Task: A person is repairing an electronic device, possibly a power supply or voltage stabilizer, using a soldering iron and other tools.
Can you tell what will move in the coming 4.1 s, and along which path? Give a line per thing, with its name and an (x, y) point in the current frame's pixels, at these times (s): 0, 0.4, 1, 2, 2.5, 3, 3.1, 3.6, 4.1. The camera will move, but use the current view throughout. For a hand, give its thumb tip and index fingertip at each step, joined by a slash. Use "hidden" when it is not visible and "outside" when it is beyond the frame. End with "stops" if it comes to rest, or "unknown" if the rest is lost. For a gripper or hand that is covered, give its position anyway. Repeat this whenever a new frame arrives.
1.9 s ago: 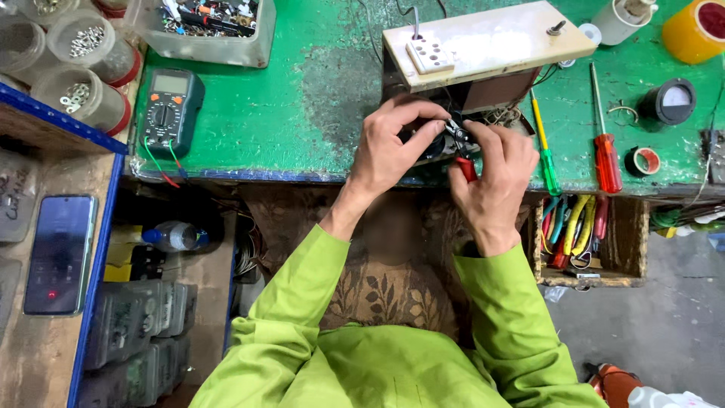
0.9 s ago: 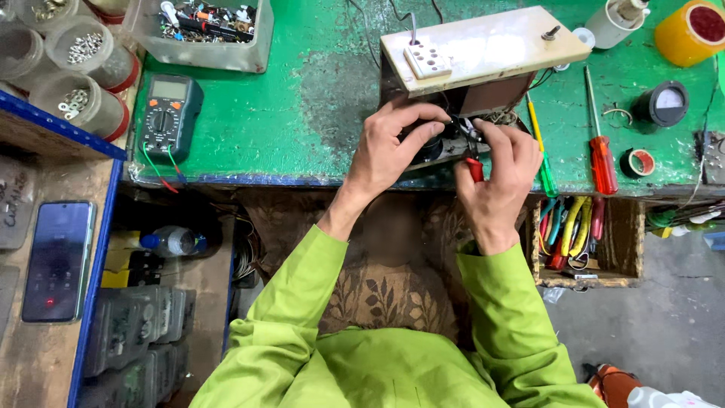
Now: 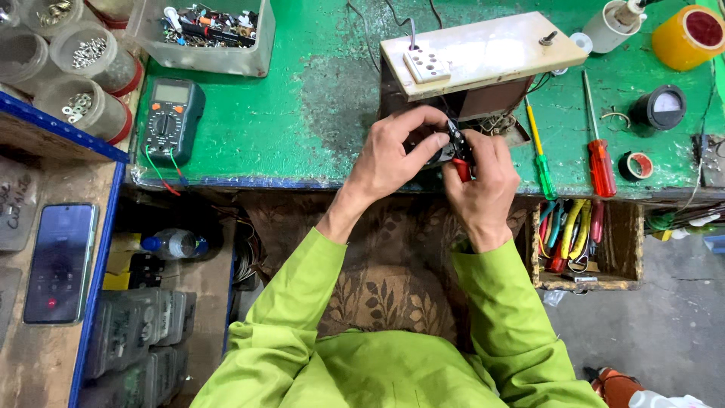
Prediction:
red-handled wire cutters: (460, 155) (456, 157) (544, 153) (570, 122) stops
left hand: (443, 133)/(450, 122) (449, 140)/(443, 129) (430, 135)/(429, 124) (421, 126)/(424, 114) (423, 120)/(436, 114) (410, 125)/(426, 112) (412, 124)/(433, 112) (415, 121)/(450, 122) (428, 132)/(459, 121)
right hand: (459, 159)/(459, 134) (455, 165)/(453, 138) (527, 154)/(538, 127) (542, 127)/(570, 99) (504, 154)/(511, 134) (451, 134)/(463, 126) (454, 132)/(462, 126) (491, 165)/(485, 160) (446, 149)/(460, 139)

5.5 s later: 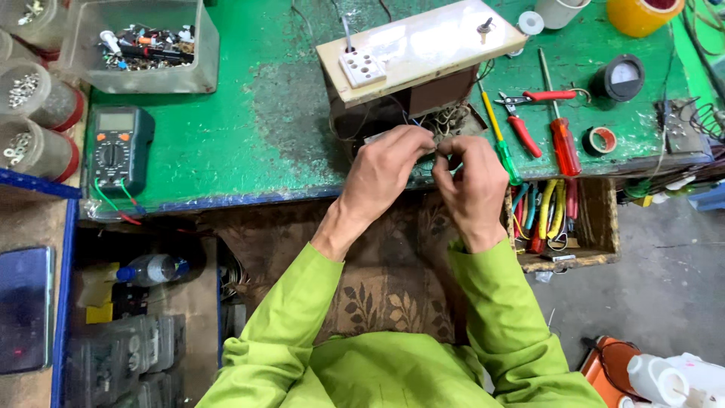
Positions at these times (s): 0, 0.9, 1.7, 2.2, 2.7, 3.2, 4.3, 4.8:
red-handled wire cutters: (522, 110) (521, 113) (464, 175) (455, 174) (451, 182) (447, 184) (450, 177) (451, 174)
left hand: (423, 145)/(437, 146) (432, 139)/(440, 136) (437, 136)/(442, 132) (441, 142)/(448, 139) (439, 147)/(450, 145) (439, 149)/(448, 148) (437, 147)/(447, 145) (443, 162)/(442, 146)
right hand: (446, 150)/(445, 149) (517, 122)/(525, 87) (449, 178)/(459, 144) (438, 178)/(449, 152) (433, 185)/(439, 165) (431, 187)/(436, 169) (441, 181)/(450, 148) (442, 188)/(440, 165)

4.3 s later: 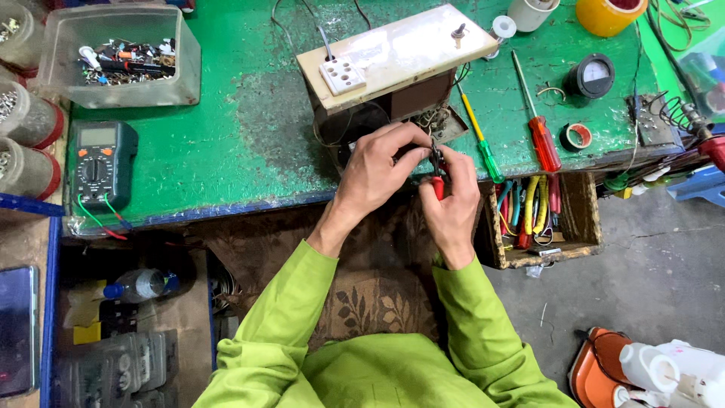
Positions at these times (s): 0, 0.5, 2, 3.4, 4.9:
red-handled wire cutters: (437, 176) (438, 173) (495, 108) (497, 117) (497, 117)
left hand: (424, 147)/(432, 144) (430, 161)/(428, 146) (409, 148)/(418, 145) (302, 161)/(312, 160) (297, 159)/(298, 149)
right hand: (429, 180)/(436, 147) (431, 187)/(427, 164) (483, 120)/(499, 93) (438, 155)/(434, 170) (438, 146)/(441, 170)

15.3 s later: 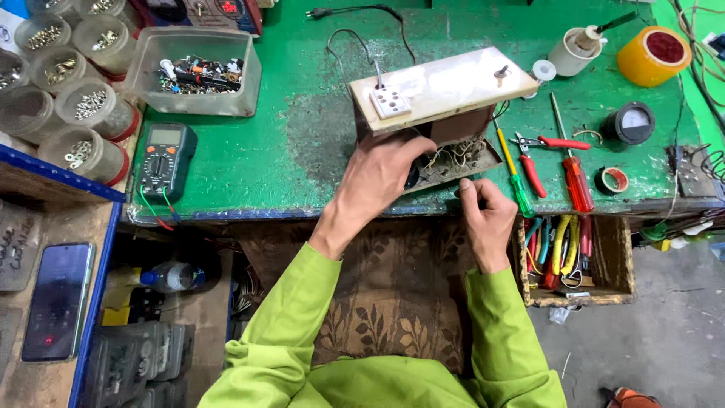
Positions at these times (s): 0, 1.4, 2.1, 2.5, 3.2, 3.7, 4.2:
left hand: (406, 150)/(434, 148) (393, 164)/(393, 154) (391, 167)/(394, 161) (389, 159)/(393, 154) (410, 175)/(420, 156) (396, 184)/(399, 171) (412, 182)/(412, 171)
right hand: (465, 181)/(463, 198) (468, 180)/(465, 195) (466, 180)/(462, 193) (466, 180)/(462, 194) (466, 183)/(464, 198) (444, 191)/(457, 176) (434, 187)/(438, 186)

